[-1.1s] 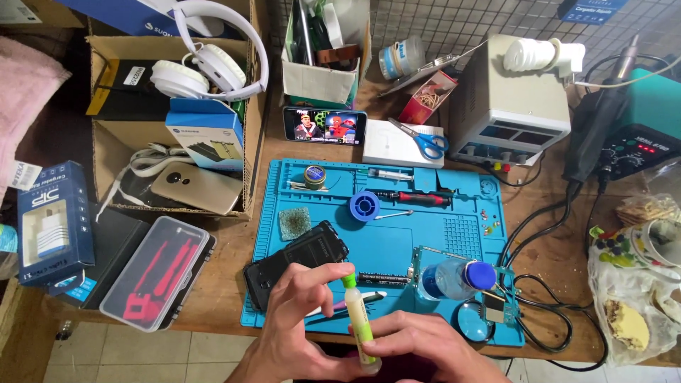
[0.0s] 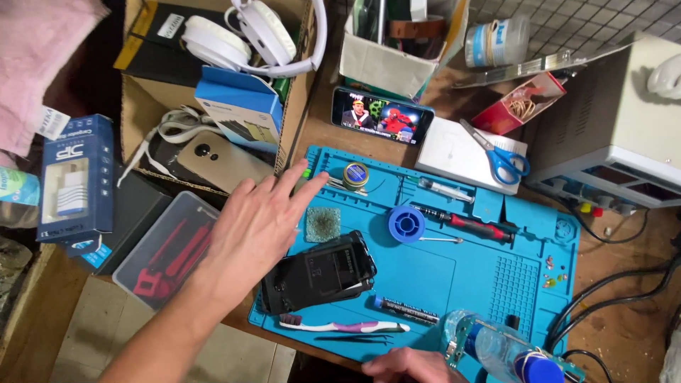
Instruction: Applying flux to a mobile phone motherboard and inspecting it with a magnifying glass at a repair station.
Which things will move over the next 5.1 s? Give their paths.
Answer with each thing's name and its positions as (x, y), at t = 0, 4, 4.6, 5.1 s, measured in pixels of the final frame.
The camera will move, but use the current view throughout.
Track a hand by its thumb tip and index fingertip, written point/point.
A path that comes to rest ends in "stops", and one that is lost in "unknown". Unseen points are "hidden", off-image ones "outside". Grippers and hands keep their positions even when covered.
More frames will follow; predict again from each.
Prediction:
flux syringe with green cap: (305, 176) (316, 203) stops
right hand: outside/(365, 363) outside unknown

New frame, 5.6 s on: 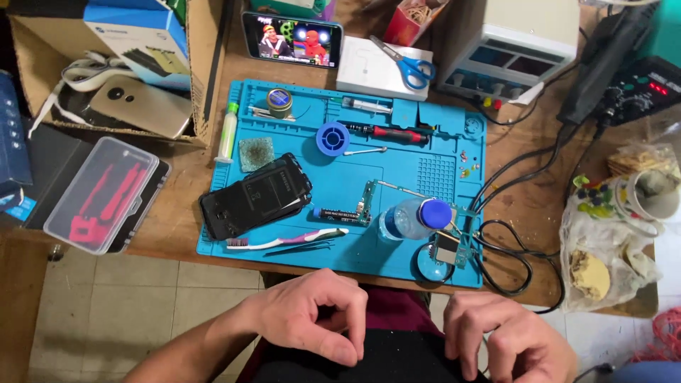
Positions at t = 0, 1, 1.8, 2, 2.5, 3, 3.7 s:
left hand: (358, 356)/(356, 349) (349, 340)/(334, 331) (361, 322)/(378, 316) (363, 302)/(373, 322) (380, 319)/(390, 322) (337, 332)/(355, 329) (333, 221)/(339, 204)

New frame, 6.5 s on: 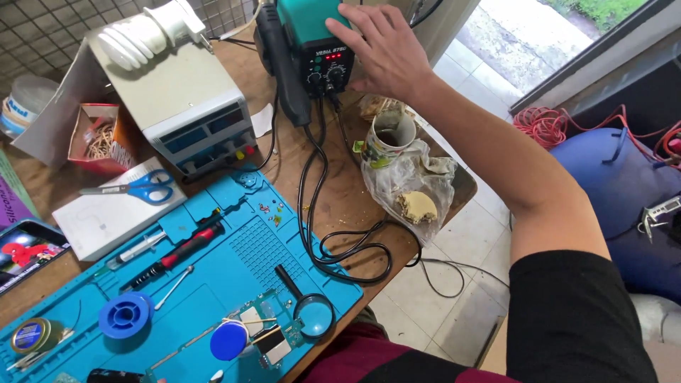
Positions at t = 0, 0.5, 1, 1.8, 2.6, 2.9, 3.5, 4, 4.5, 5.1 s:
right hand: (350, 88)/(330, 20) (349, 82)/(336, 22) (547, 181)/(547, 176) (386, 306)/(401, 313) outside outside outside outside outside outside/(293, 380)

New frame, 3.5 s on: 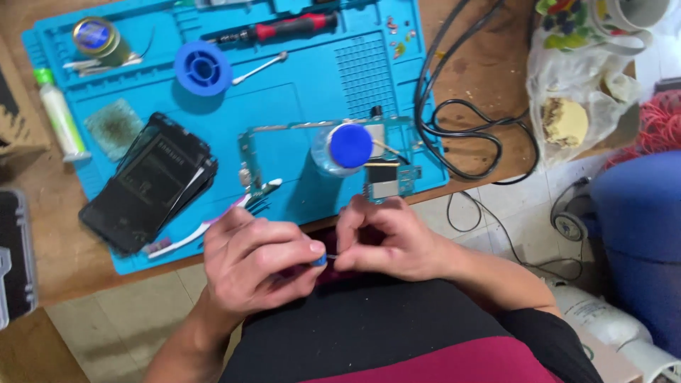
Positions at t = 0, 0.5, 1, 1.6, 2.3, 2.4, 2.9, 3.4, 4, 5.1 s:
solder wire tube with blue cap: (309, 265) (332, 252) hidden hidden hidden hidden hidden hidden hidden hidden
left hand: (324, 261)/(317, 245) (346, 252)/(343, 234) (352, 234)/(352, 227) (354, 229)/(351, 228) (344, 241)/(342, 244) (338, 241)/(339, 245) (264, 231)/(265, 239) (318, 249)/(315, 248) (371, 240)/(364, 241) (354, 260)/(353, 255)
right hand: (340, 263)/(343, 249) (351, 250)/(356, 239) (360, 244)/(367, 235) (370, 244)/(378, 230) (363, 248)/(375, 240) (362, 249)/(375, 241) (415, 200)/(430, 207) (373, 252)/(395, 248) (393, 253)/(428, 245) (391, 280)/(420, 267)

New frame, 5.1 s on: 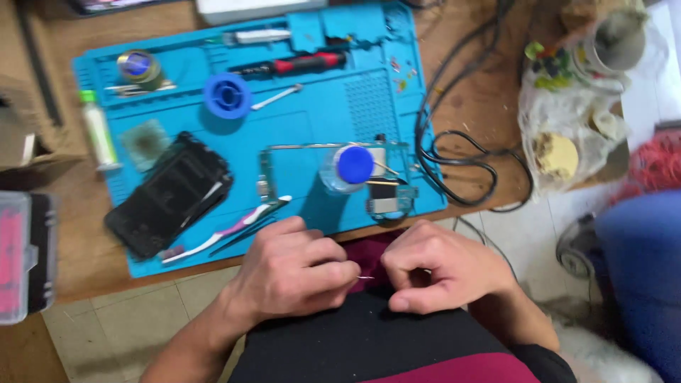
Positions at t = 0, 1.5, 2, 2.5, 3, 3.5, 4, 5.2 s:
solder wire tube with blue cap: hidden hidden hidden hidden hidden hidden (341, 288) (418, 301)
small gold tin with blue label: (139, 69) (139, 69) (139, 69) (139, 69) (139, 69) (139, 69) (139, 69) (311, 272)
left hand: (354, 276)/(353, 273) (364, 261)/(352, 259) (354, 254)/(352, 249) (348, 280)/(346, 265) (346, 350)/(350, 322) (348, 349)/(364, 325) (165, 191)/(136, 147) (323, 296)/(294, 256)
right hand: (387, 297)/(415, 288) (369, 267)/(396, 268) (378, 296)/(377, 291) (361, 283)/(368, 273) (348, 285)/(364, 263) (335, 296)/(349, 285) (331, 319)/(326, 308) (385, 318)/(381, 305)

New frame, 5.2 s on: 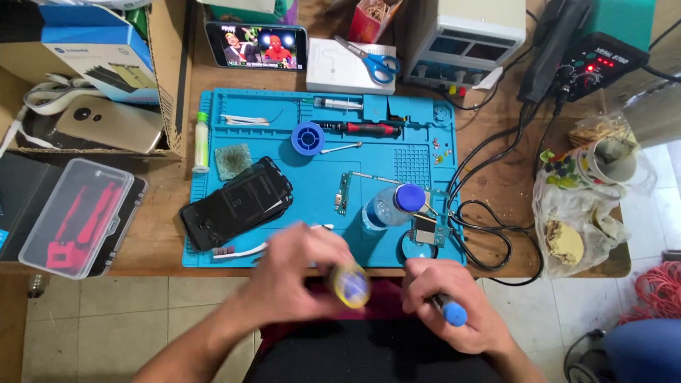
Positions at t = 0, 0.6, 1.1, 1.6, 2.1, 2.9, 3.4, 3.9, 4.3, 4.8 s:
solder wire tube with blue cap: (446, 306) (426, 303) (442, 303) (464, 328) (471, 312) (456, 313) (441, 310) (438, 299) (433, 301) (438, 308)
small gold tin with blue label: (349, 284) (398, 292) (404, 297) (414, 305) (416, 297) (402, 317) (402, 316) (400, 303) stops
left hand: (360, 303)/(347, 260) (415, 320)/(405, 271) (441, 325)/(395, 283) (440, 324)/(412, 301) (436, 308)/(412, 295) (419, 320)/(415, 312) (416, 323)/(408, 311) (417, 307)/(413, 305) (415, 296)/(409, 293) (407, 305)/(406, 289)
right hand: (419, 312)/(413, 310) (399, 313)/(417, 278) (431, 322)/(419, 273) (445, 334)/(444, 282) (461, 330)/(440, 283) (420, 341)/(428, 303) (419, 338)/(427, 303) (416, 338)/(425, 287) (408, 317)/(410, 268) (405, 317)/(409, 274)

